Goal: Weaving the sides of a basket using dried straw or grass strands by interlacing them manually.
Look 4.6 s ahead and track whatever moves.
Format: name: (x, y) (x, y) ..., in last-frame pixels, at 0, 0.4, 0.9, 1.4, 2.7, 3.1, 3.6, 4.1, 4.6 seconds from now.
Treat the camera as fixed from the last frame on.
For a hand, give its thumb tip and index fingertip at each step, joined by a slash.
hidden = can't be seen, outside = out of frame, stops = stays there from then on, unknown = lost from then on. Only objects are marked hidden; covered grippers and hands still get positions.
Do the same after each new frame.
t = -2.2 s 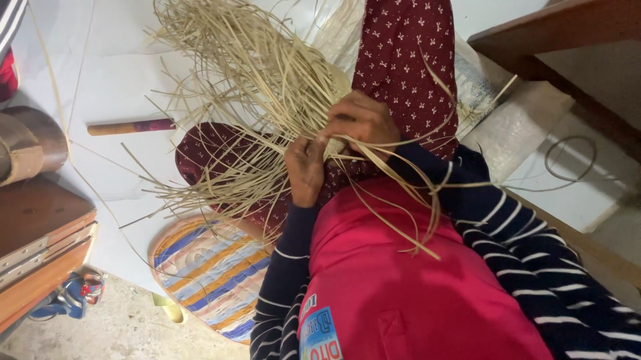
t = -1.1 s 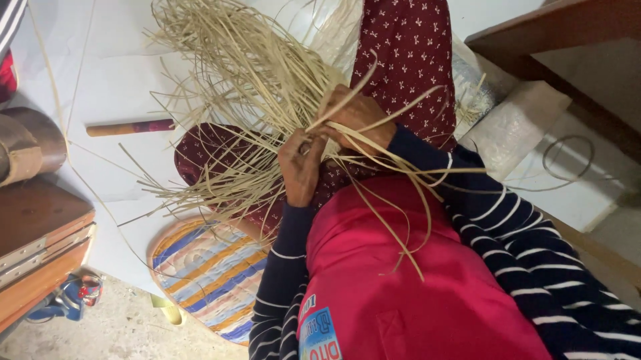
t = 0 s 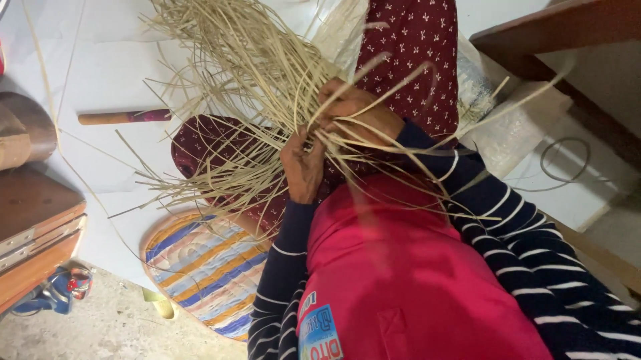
left hand: (320, 131)/(319, 130) (322, 129)/(324, 135) (324, 127)/(326, 132) (326, 128)/(333, 135) (335, 123)/(336, 129) (336, 125)/(334, 132) (338, 118)/(336, 118) (328, 121)/(330, 120) (323, 99)/(324, 103)
right hand: (324, 125)/(326, 124) (329, 125)/(328, 120) (327, 124)/(329, 121) (336, 125)/(334, 125) (334, 120)/(334, 120) (336, 118)/(333, 104) (338, 118)/(338, 110) (348, 129)/(350, 130) (391, 177)/(388, 183)

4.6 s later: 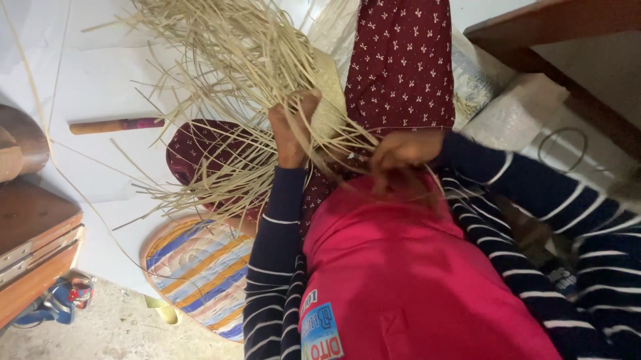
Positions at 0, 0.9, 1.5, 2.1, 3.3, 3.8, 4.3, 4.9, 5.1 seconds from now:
partly woven straw basket with long loose strands: (278, 90) (284, 97) (282, 96) (284, 93) (283, 81) stops
left hand: (314, 94)/(315, 98) (232, 42)/(239, 55) (311, 124)/(319, 136) (318, 114)/(321, 136) (341, 92)/(334, 80) (351, 100)/(334, 91) (328, 92)/(325, 94) (335, 82)/(322, 73) (333, 107)/(330, 112)
right hand: (386, 171)/(384, 177) (326, 150)/(339, 103) (342, 143)/(336, 102) (344, 143)/(333, 103) (352, 96)/(334, 76) (353, 84)/(357, 81) (324, 110)/(334, 66) (336, 129)/(350, 99) (336, 125)/(349, 98)

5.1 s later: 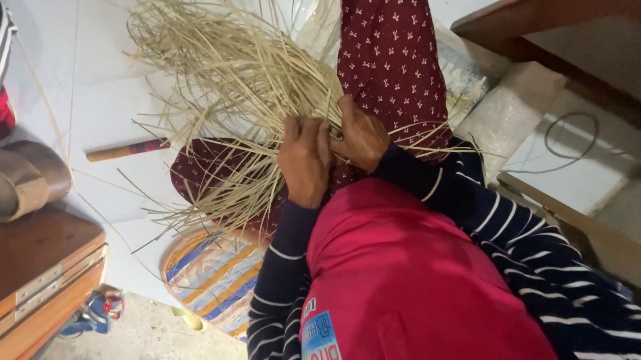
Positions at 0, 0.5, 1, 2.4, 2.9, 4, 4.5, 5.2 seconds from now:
partly woven straw basket with long loose strands: (277, 100) (276, 104) (276, 104) (271, 105) (271, 106) (259, 105) (261, 107) (268, 111)
left hand: (323, 120)/(321, 125) (302, 139)/(301, 140) (306, 140)/(304, 143) (306, 137)/(305, 136) (306, 134)/(306, 136) (301, 135)/(301, 136) (300, 135)/(306, 138) (306, 142)/(305, 142)
right hand: (330, 135)/(340, 108) (330, 140)/(342, 116) (342, 112)/(336, 105) (311, 97)/(312, 93) (319, 136)/(349, 129) (312, 114)/(311, 115) (305, 136)/(304, 130) (302, 135)/(309, 127)

